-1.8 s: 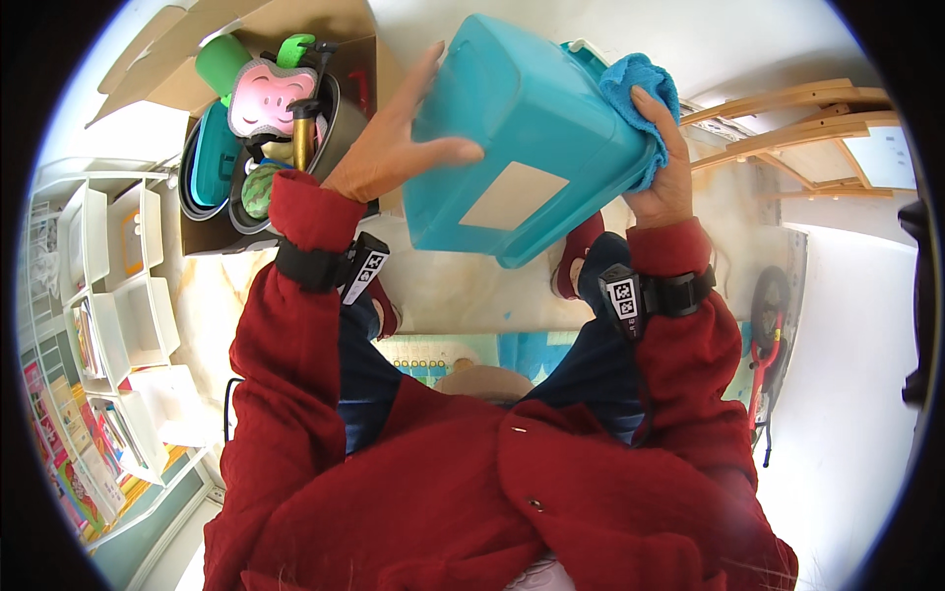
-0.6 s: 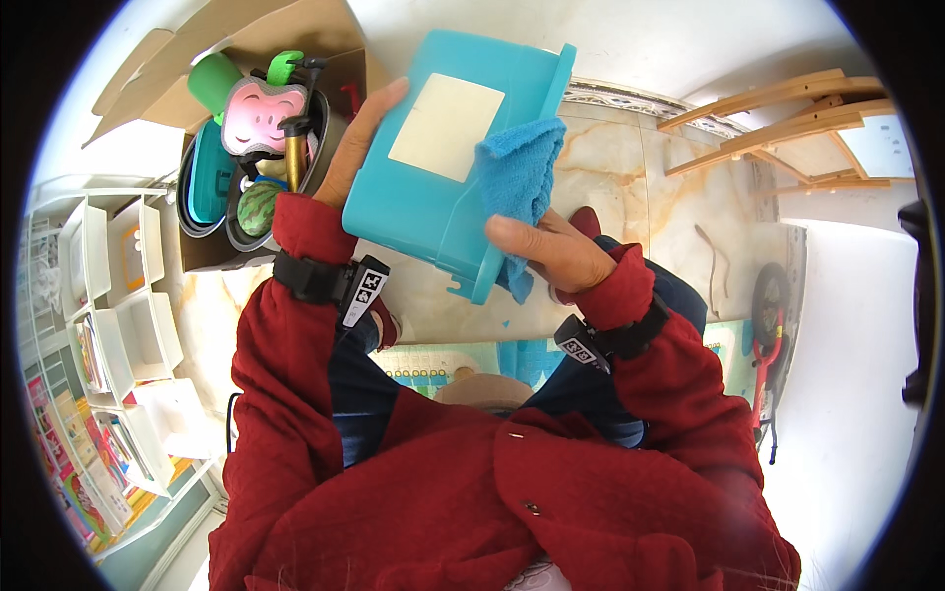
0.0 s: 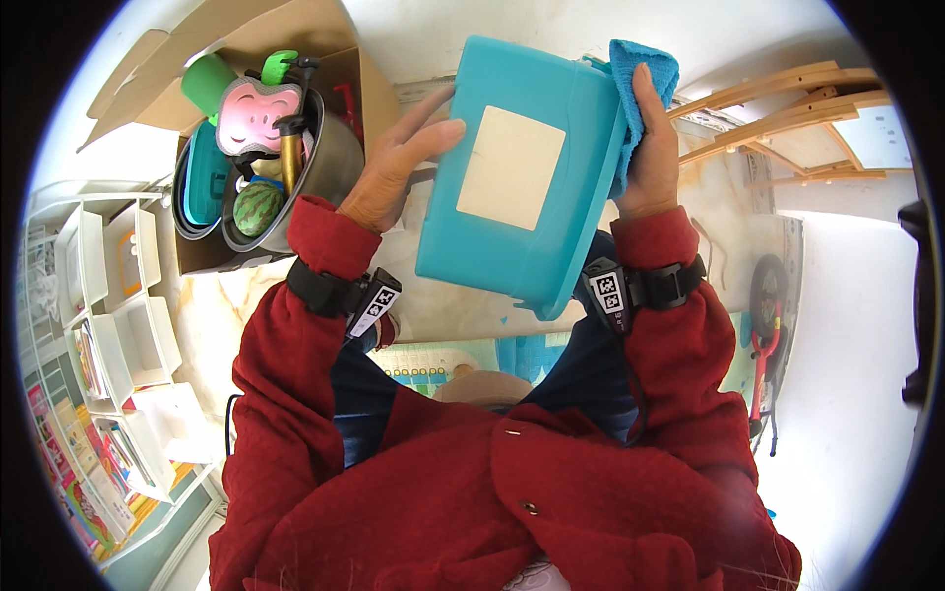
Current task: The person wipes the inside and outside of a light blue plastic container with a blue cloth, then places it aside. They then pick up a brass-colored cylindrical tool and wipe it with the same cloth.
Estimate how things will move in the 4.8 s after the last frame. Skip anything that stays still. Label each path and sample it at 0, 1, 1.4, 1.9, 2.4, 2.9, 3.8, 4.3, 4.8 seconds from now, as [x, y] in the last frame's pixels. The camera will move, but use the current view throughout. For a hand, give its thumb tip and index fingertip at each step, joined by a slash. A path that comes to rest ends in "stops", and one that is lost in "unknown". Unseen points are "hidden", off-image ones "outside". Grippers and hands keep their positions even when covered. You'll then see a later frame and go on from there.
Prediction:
light blue plastic container: [520, 174] [498, 181] [494, 196] [468, 162] [487, 134] [494, 94] [497, 91] [438, 63] [471, 74]
blue cloth: [642, 92] [508, 256] [540, 235] [566, 175] [592, 113] [505, 153] [466, 175] [547, 92] [644, 60]
left hand: [443, 122]/[453, 95] [419, 109]/[471, 124] [431, 120]/[471, 137] [404, 87]/[444, 100] [419, 99]/[436, 102] [409, 103]/[405, 104] [421, 154]/[425, 141] [368, 130]/[368, 113] [383, 143]/[381, 108]
right hand: [639, 72]/[597, 67] [490, 180]/[467, 168] [525, 150]/[496, 135] [498, 167]/[470, 158] [545, 119]/[538, 96] [509, 176]/[496, 137] [472, 185]/[451, 156] [575, 124]/[573, 93] [620, 59]/[619, 73]

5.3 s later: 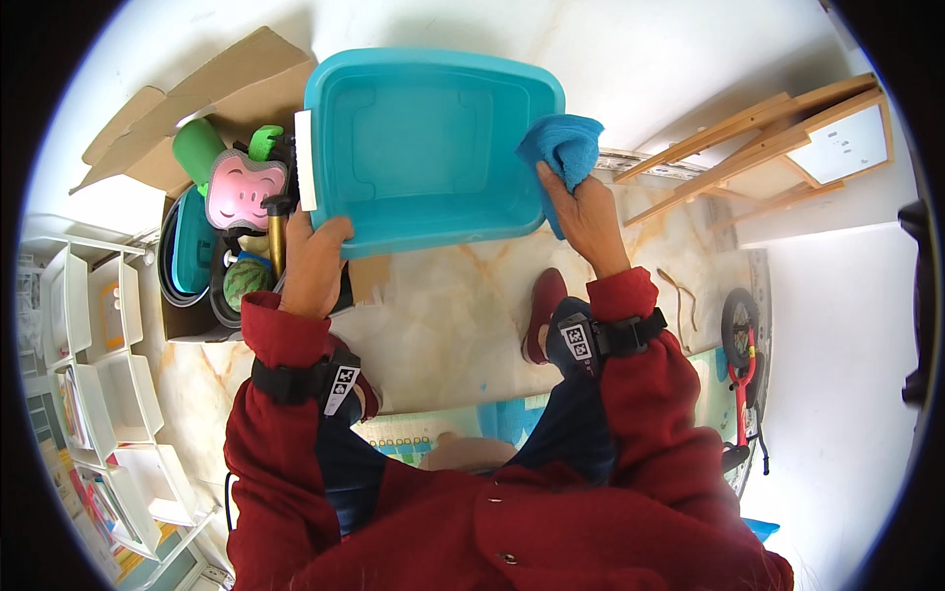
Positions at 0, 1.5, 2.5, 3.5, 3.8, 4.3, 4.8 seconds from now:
light blue plastic container: [431, 148] [470, 211] [455, 222] [463, 258] [466, 260] [429, 205] [482, 151]
blue cloth: [563, 152] [540, 149] [490, 170] [470, 168] [489, 165] [521, 148] [532, 150]
left hand: [345, 225]/[341, 201] [372, 227]/[382, 161] [379, 211]/[396, 155] [407, 236]/[432, 203] [403, 229]/[432, 200] [314, 170]/[317, 144] [394, 214]/[410, 211]
right hand: [544, 168]/[553, 181] [533, 178]/[531, 162] [499, 206]/[495, 178] [490, 192]/[478, 161] [507, 182]/[498, 158] [512, 183]/[503, 182] [538, 172]/[534, 149]

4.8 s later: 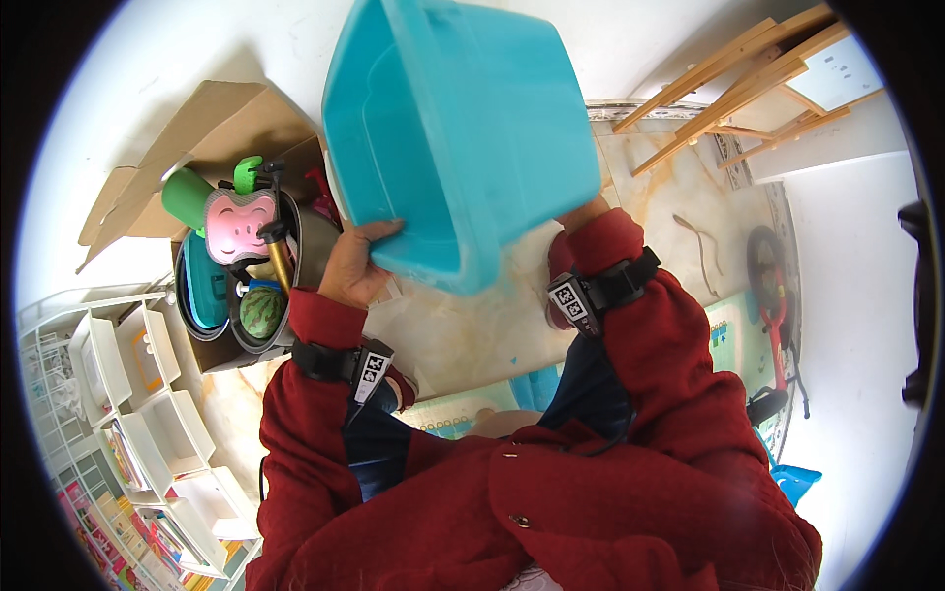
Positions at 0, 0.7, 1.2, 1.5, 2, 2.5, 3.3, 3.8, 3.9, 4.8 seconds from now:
light blue plastic container: [458, 136] [398, 121] [424, 133] [443, 139] [458, 243] [451, 268] [439, 285] [440, 245] [439, 237] [429, 216]
blue cloth: [507, 124] [524, 125] [568, 85] [586, 80] [486, 138] [479, 130] [472, 171] [520, 128] [529, 119] [539, 128]
left hand: [385, 215]/[402, 207] [376, 221]/[394, 214] [377, 211]/[367, 209] [360, 188]/[365, 182] [407, 223]/[393, 189] [389, 233]/[379, 231] [396, 234]/[389, 229] [377, 201]/[363, 216] [374, 197]/[357, 215] [353, 192]/[360, 201]
right hand: [516, 147]/[509, 123] [519, 111]/[515, 117] [521, 111]/[533, 111] [551, 115]/[560, 117] [490, 179]/[485, 155] [461, 178]/[473, 150] [469, 205]/[472, 192] [510, 163]/[525, 165] [510, 145]/[515, 156] [512, 157]/[506, 137]

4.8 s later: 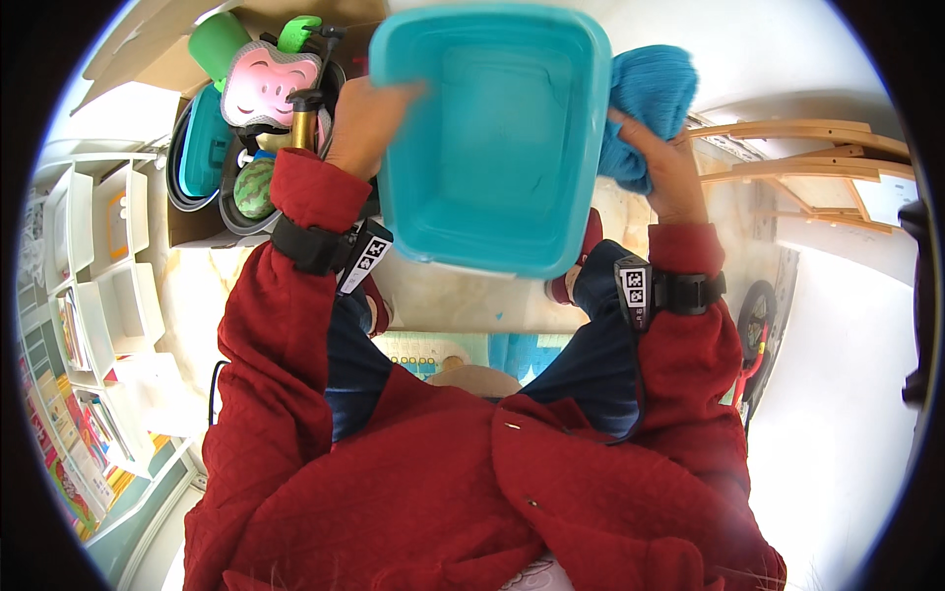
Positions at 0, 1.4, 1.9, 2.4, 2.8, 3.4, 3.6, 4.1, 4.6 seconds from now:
light blue plastic container: [490, 140] [444, 65] [478, 68] [497, 87] [507, 165] [466, 108] [477, 113] [475, 157] [435, 152]
blue cloth: [650, 103] [667, 104] [690, 94] [682, 84] [652, 79] [537, 169] [604, 127] [668, 86] [628, 94]
left hand: [418, 84]/[420, 98] [386, 62]/[388, 51] [403, 75]/[406, 66] [419, 79]/[423, 81] [448, 119]/[423, 126] [402, 73]/[397, 77] [412, 78]/[406, 78] [433, 91]/[438, 85] [374, 85]/[390, 74]
right hand: [614, 117]/[610, 95] [648, 90]/[644, 69] [651, 76]/[657, 70] [634, 87]/[643, 77] [614, 97]/[623, 100] [545, 211]/[545, 187] [583, 167]/[585, 150] [627, 91]/[629, 78] [583, 110]/[570, 87]

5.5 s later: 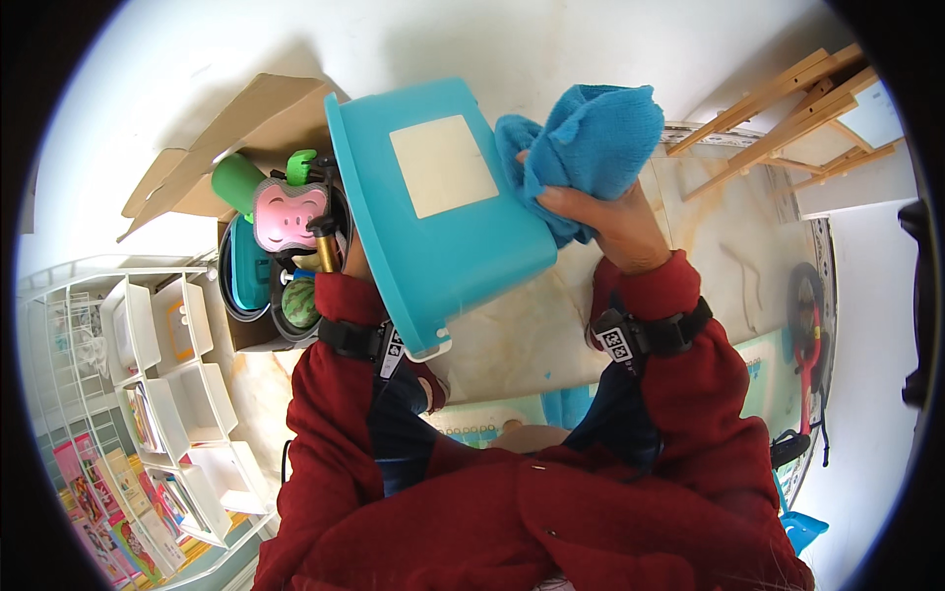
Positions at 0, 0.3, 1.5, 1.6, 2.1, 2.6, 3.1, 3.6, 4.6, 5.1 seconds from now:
light blue plastic container: [436, 207] [436, 226] [500, 291] [499, 297] [494, 320] [494, 274] [493, 284] [521, 202] [503, 187] [509, 255]
blue cloth: [585, 151] [603, 188] [575, 157] [583, 151] [535, 185] [565, 165] [537, 176] [619, 125] [690, 130] [523, 155]
left hand: [377, 230]/[389, 228] [371, 214]/[383, 211] [468, 227]/[467, 215] [473, 239]/[472, 223] [482, 259]/[478, 237] [458, 211]/[453, 208] [467, 223]/[456, 218] [417, 184]/[379, 161] [425, 219]/[425, 201] [453, 230]/[441, 221]
right hand: [550, 195]/[541, 142] [596, 251]/[560, 193] [550, 189]/[553, 150] [550, 176]/[554, 146] [519, 237]/[514, 191] [544, 210]/[556, 185] [543, 232]/[555, 214] [598, 170]/[618, 160] [674, 106]/[695, 101] [511, 188]/[519, 162]

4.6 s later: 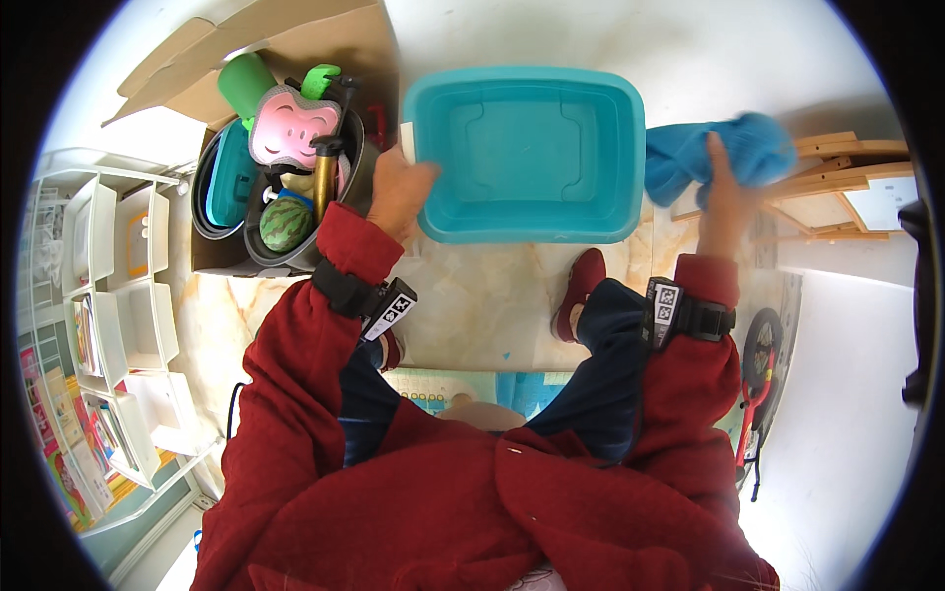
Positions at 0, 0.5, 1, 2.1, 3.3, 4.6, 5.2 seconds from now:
light blue plastic container: [524, 155] [513, 223] [508, 200] [503, 269] [574, 467] [611, 525] [574, 498]
blue cloth: [719, 157] [564, 128] [579, 140] [560, 361] [584, 510] [553, 519] [500, 529]
left hand: [437, 166]/[440, 148] [463, 184]/[452, 172] [449, 163]/[437, 147] [331, 331]/[327, 294] [411, 473]/[393, 418] [441, 551]/[453, 499] [461, 502]/[458, 465]
right hand: [713, 131]/[730, 134] [543, 156]/[557, 134] [567, 170]/[577, 157] [621, 321]/[602, 305] [601, 518]/[611, 474] [590, 526]/[631, 481] [526, 541]/[562, 483]

